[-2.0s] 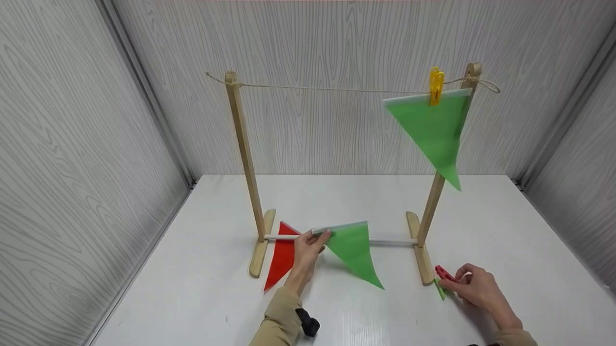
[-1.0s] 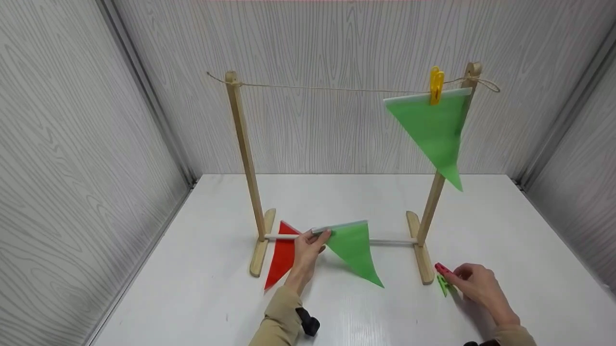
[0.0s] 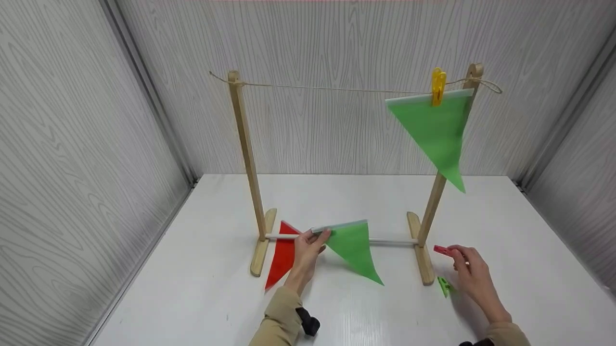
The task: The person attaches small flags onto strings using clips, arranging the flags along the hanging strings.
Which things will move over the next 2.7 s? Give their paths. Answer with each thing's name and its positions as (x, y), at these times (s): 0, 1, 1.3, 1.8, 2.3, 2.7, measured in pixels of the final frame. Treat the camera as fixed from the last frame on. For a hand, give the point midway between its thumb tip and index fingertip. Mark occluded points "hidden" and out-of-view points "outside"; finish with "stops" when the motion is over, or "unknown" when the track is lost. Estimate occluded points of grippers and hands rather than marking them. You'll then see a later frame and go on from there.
green triangular flag: (353, 244) (352, 243) (351, 230) (348, 201) (349, 183) (346, 169)
red clothespin: (445, 251) (438, 246) (438, 236) (433, 206) (421, 182) (409, 157)
left hand: (326, 226) (326, 224) (324, 214) (318, 184) (316, 163) (312, 148)
right hand: (446, 245) (443, 240) (445, 227) (440, 198) (428, 174) (416, 147)

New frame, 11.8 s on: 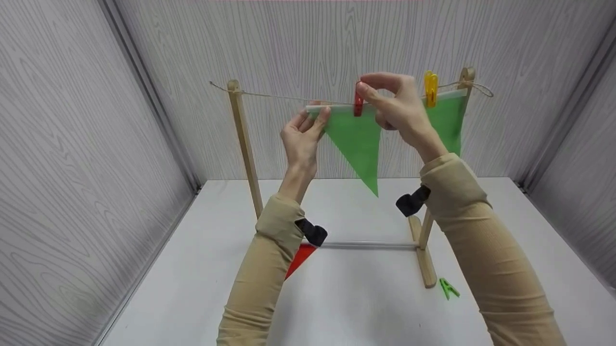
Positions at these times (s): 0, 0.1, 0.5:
left hand: (320, 104) (318, 107) (315, 126)

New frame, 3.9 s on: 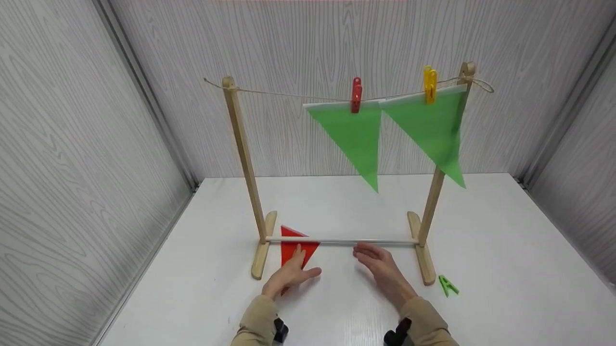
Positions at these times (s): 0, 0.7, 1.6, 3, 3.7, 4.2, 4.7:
red triangular flag: (295, 251) (314, 259) (318, 264) (330, 273) (337, 272) (347, 271) (348, 269)
left hand: (309, 254) (313, 250) (315, 262) (326, 269) (325, 257) (316, 241) (317, 237)

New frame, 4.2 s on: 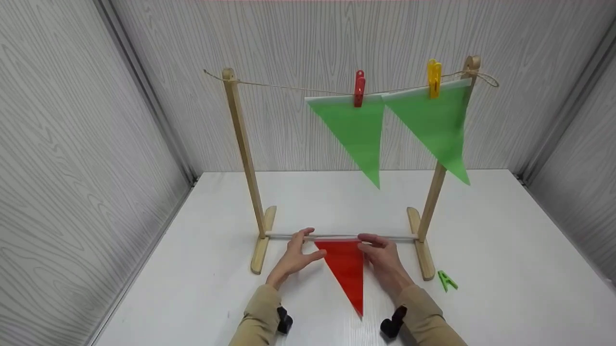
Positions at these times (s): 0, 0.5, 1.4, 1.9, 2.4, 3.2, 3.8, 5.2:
red triangular flag: (346, 266) (348, 264) (338, 253) (336, 246) stops
green clothespin: (447, 281) (447, 281) (447, 281) (447, 281) (447, 281) (444, 278) (446, 278) (446, 267)
left hand: (316, 236) (316, 232) (315, 232) (309, 228) (306, 225) stops
right hand: (354, 236) (356, 233) (360, 230) (392, 233) (431, 243) (438, 270) (438, 276) (447, 262)

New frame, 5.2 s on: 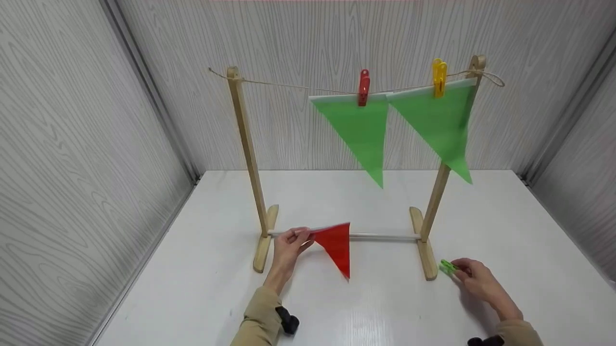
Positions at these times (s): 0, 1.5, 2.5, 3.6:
red triangular flag: (337, 244) (314, 228) (291, 188) (275, 159)
green clothespin: (449, 267) (439, 234) (418, 205) (360, 133)
left hand: (306, 226) (280, 205) (253, 171) (240, 125)
right hand: (450, 262) (439, 230) (422, 198) (363, 125)

